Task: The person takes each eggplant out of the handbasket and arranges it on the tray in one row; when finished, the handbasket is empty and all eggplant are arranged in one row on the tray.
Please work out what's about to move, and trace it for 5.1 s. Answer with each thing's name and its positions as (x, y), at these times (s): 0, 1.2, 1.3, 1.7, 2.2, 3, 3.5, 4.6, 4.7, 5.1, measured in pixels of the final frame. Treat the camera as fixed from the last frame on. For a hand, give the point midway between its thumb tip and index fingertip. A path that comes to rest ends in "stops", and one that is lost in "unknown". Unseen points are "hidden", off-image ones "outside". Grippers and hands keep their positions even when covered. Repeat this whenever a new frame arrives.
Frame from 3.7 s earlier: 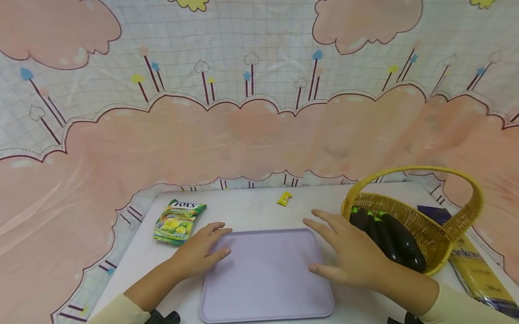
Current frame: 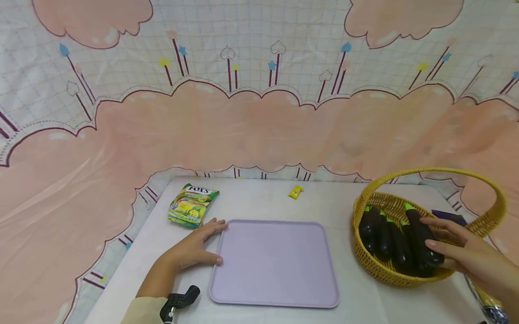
dark purple eggplant: (423, 237) (362, 262) (349, 260) (304, 251) (267, 253) (244, 250) (236, 251) (231, 251) stops
right hand: (414, 226) (357, 256) (343, 254) (296, 248) (258, 251) (232, 250) (224, 251) (268, 245) (274, 244) (306, 236)

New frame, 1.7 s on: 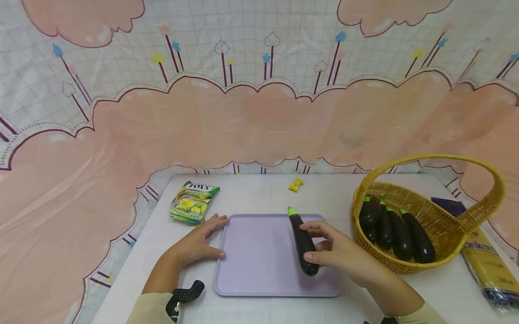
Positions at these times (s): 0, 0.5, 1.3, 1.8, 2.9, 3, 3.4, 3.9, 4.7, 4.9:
dark purple eggplant: (303, 242) (267, 246) (245, 244) (237, 245) stops
right hand: (296, 240) (259, 245) (234, 244) (226, 246) (268, 238) (274, 237) (306, 228) (360, 210) (376, 195) (370, 196)

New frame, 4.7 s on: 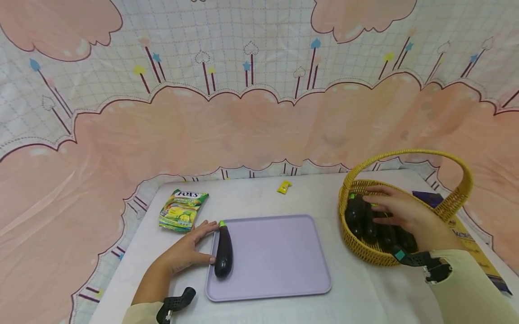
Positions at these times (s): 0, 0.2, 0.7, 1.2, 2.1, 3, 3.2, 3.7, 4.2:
dark purple eggplant: (355, 210) (355, 210) (355, 210) (355, 210) (372, 216) (350, 244) (335, 246) (293, 239) (271, 239)
right hand: (359, 192) (354, 193) (347, 198) (351, 201) (366, 206) (346, 235) (330, 239) (290, 233) (266, 235)

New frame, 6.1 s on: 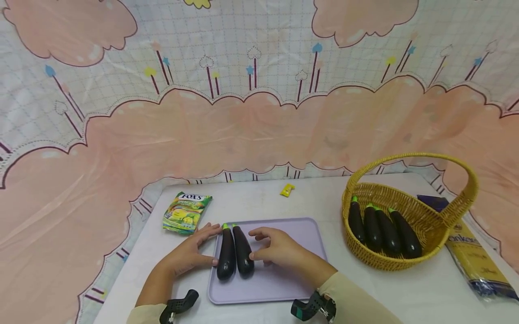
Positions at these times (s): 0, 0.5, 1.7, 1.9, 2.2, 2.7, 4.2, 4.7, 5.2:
dark purple eggplant: (405, 233) (405, 233) (405, 233) (405, 233) (405, 233) (405, 233) (403, 226) (402, 223) (395, 223)
right hand: (244, 246) (272, 239) (362, 214) (371, 211) (383, 206) (389, 209) (388, 211) (390, 208) (390, 206)

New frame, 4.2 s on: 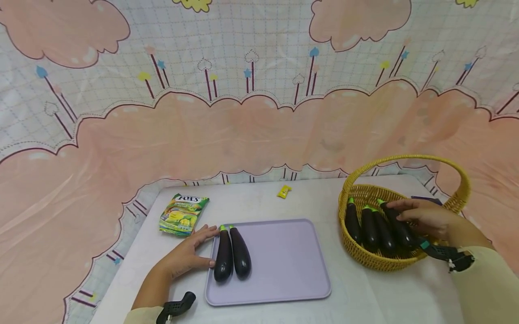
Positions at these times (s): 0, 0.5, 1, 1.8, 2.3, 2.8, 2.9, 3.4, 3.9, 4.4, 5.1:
dark purple eggplant: (399, 226) (398, 223) (394, 222) (383, 243) (353, 259) (314, 254) (307, 253) (282, 257) (268, 257) (258, 252) (255, 250)
right hand: (383, 212) (385, 209) (385, 207) (374, 224) (342, 238) (303, 237) (296, 236) (271, 243) (255, 244) (246, 239) (247, 230)

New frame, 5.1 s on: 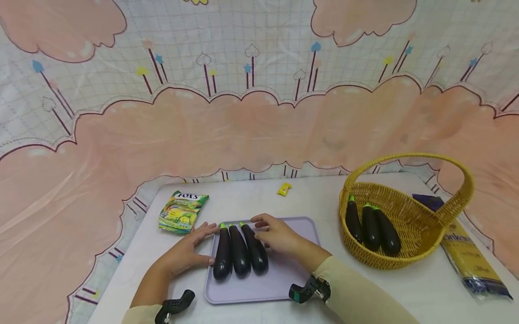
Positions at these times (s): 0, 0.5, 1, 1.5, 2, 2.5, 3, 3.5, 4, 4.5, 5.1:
right hand: (247, 228) (260, 228) (285, 232) (320, 223) (348, 216) (366, 209) (374, 208) (381, 209) (378, 219) stops

